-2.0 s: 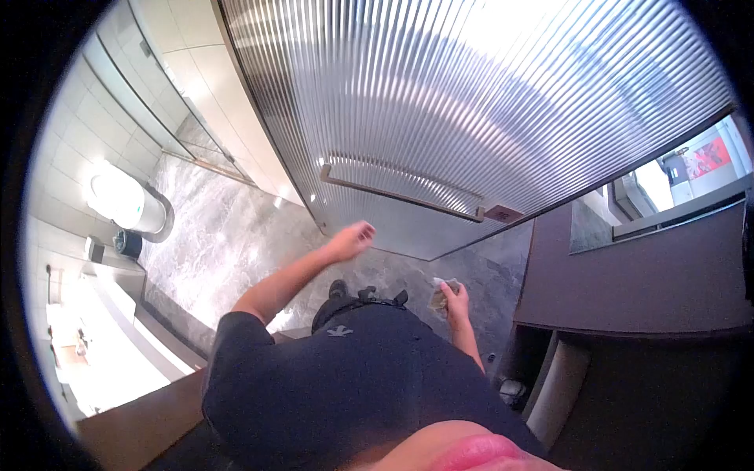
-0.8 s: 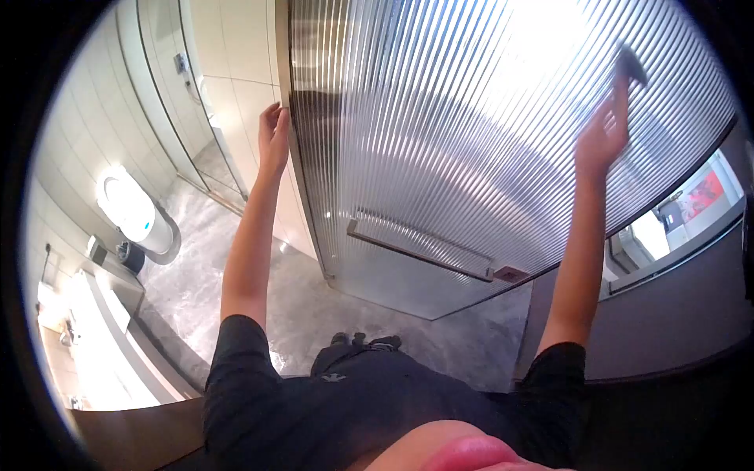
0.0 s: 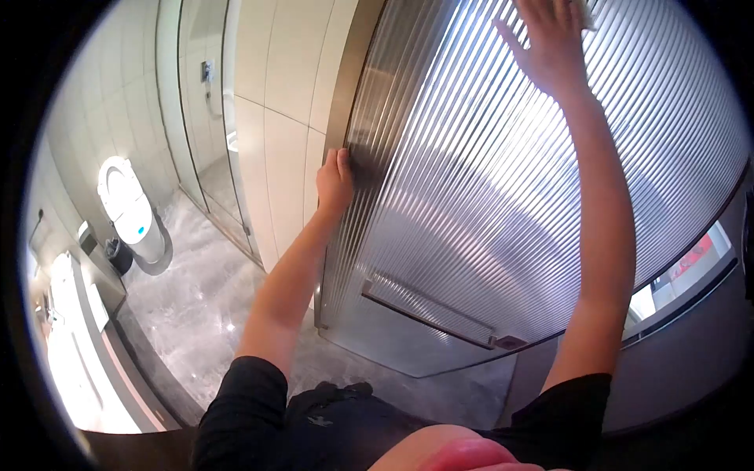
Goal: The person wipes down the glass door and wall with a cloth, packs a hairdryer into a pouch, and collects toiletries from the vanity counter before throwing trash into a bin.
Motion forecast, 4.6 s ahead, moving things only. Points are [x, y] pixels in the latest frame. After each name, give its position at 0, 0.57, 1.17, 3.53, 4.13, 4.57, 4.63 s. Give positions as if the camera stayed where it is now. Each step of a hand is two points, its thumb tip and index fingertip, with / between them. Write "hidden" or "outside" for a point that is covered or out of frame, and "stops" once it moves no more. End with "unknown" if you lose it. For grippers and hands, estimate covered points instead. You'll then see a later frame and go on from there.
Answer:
grey-green cleaning cloth: [575, 12] [541, 5] [387, 64] hidden hidden [376, 20] [371, 28]
left hand: [342, 151]/[341, 162] [342, 151]/[343, 164] [344, 151]/[344, 164] [342, 153]/[340, 162] [342, 154]/[341, 163] [306, 109]/[309, 106] [301, 77]/[309, 75]
right hand: [496, 28]/outside [487, 38]/outside [381, 137]/[368, 84] [349, 5]/[379, 0] [346, 24]/[373, 23] [340, 75]/[353, 62] [340, 78]/[355, 73]

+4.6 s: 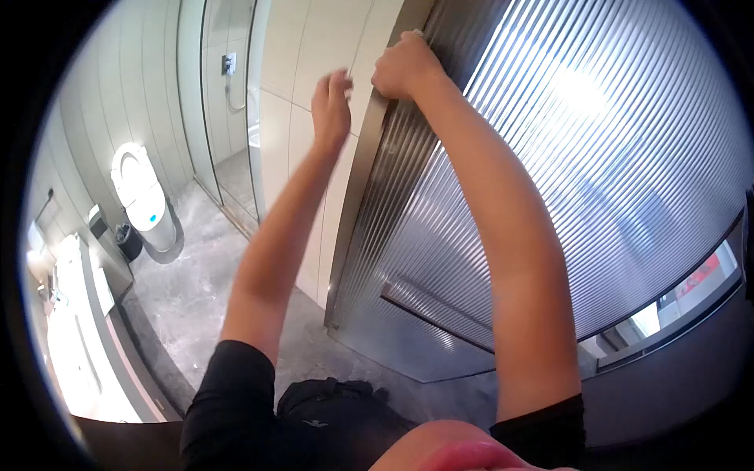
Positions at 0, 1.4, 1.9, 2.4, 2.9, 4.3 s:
left hand: [345, 75]/[351, 74] [407, 45]/[400, 67] [406, 46]/[395, 71] [405, 50]/[396, 80] [388, 78]/[386, 103] [365, 155]/[359, 177]
right hand: [383, 80]/[396, 77] [376, 103]/[373, 95] [372, 99]/[366, 91] [367, 104]/[362, 96] [369, 134]/[364, 123] [337, 191]/[332, 177]

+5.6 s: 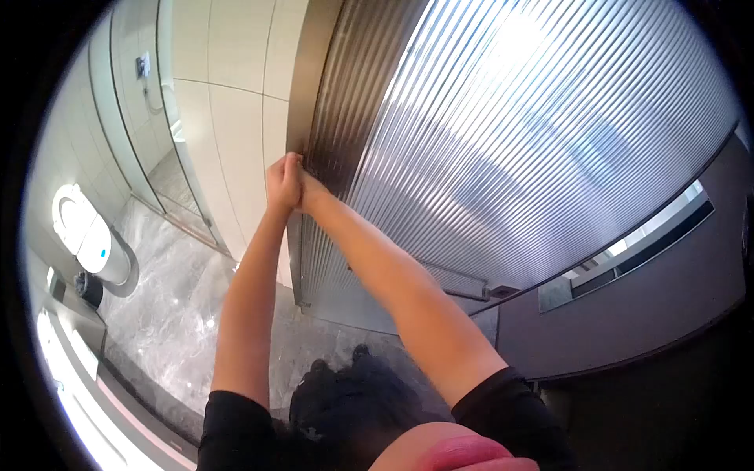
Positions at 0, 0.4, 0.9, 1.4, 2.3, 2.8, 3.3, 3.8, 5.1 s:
left hand: [294, 155]/[299, 158] [297, 169]/[299, 169] [292, 186]/[297, 183] [286, 195]/[291, 194] [283, 202]/[288, 201] [283, 202]/[288, 203] [285, 203]/[289, 204] [285, 204]/[289, 206] [280, 213]/[286, 215]
right hand: [297, 172]/[292, 155] [297, 200]/[287, 185] [296, 207]/[286, 195] unknown

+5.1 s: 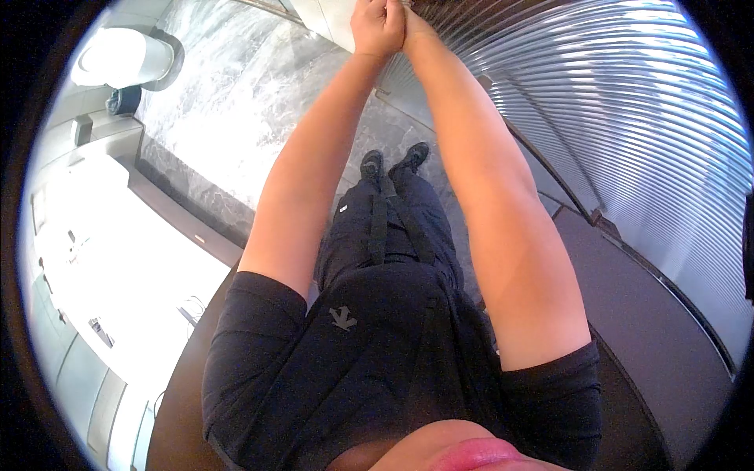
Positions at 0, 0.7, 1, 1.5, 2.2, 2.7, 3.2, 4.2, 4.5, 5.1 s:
grey-green cleaning cloth: hidden hidden hidden hidden hidden [387, 44] [378, 49] [353, 93] [417, 171] [492, 178]
left hand: outside outside/[399, 2] [384, 10]/[392, 11] [377, 22]/[384, 23] [364, 38]/[371, 37] [353, 45]/[355, 43] [347, 57]/[348, 55] [391, 300]/[388, 302] [431, 294]/[437, 291] [400, 293]/[397, 291]

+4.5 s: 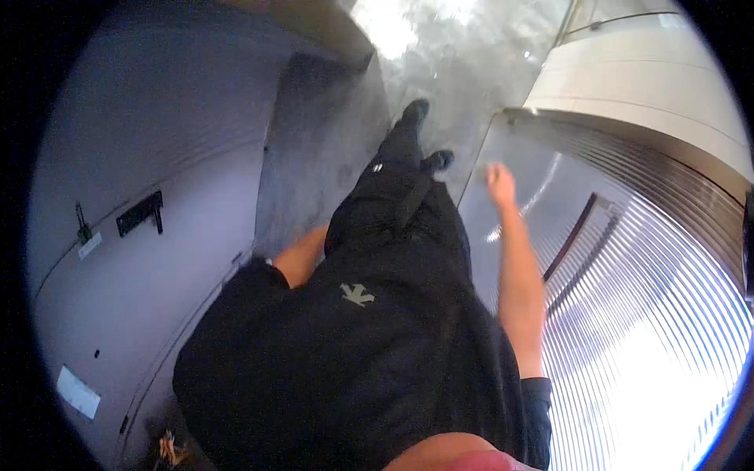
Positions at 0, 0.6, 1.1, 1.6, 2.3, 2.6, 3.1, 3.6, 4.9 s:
grey-green cleaning cloth: [490, 172] [485, 243] [421, 197] [343, 212] [291, 212] [246, 240] [225, 218] hidden hidden
left hand: [345, 225]/[346, 230] [334, 192]/[332, 187] [389, 141]/[396, 129] [336, 182]/[341, 176] [271, 230]/[284, 214] [239, 243]/[245, 228] [208, 209]/[217, 200] [171, 110]/[173, 92] [163, 32]/[137, 28]
right hand: [489, 167]/[492, 168] [489, 242]/[492, 238] [430, 205]/[434, 193] [334, 221]/[335, 202] [291, 213]/[291, 203] [250, 246]/[242, 234] [228, 218]/[226, 207] unknown

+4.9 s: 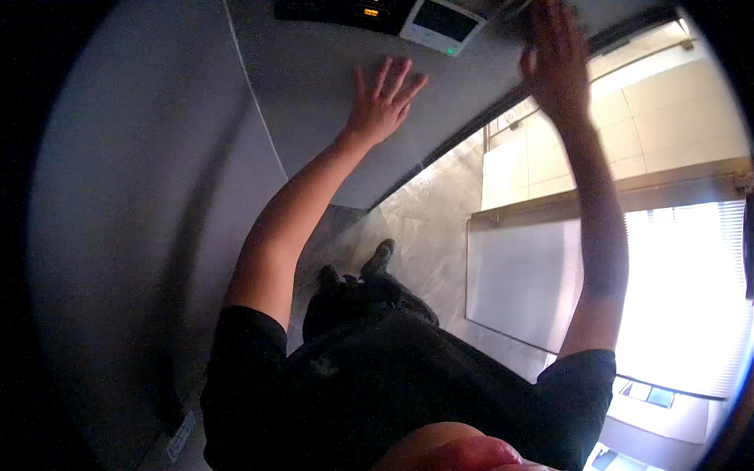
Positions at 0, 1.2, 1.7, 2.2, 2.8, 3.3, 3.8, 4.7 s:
grey-green cleaning cloth: [544, 16] [497, 85] [494, 87] [367, 50] [330, 62] [418, 96] [225, 68] outside
left hand: [407, 103]/[424, 77] [491, 145]/[511, 109] [506, 155]/[510, 104] [405, 98]/[377, 53] [389, 102]/[346, 63] [427, 139]/[431, 104] [268, 69]/[232, 55] [489, 18]/outside
right hand: [530, 48]/[533, 8] [488, 123]/[483, 93] [475, 129]/[510, 110] [479, 114]/[485, 102] [475, 118]/[476, 102] [462, 123]/[469, 100] [465, 119]/[468, 112] [463, 117]/[473, 99]

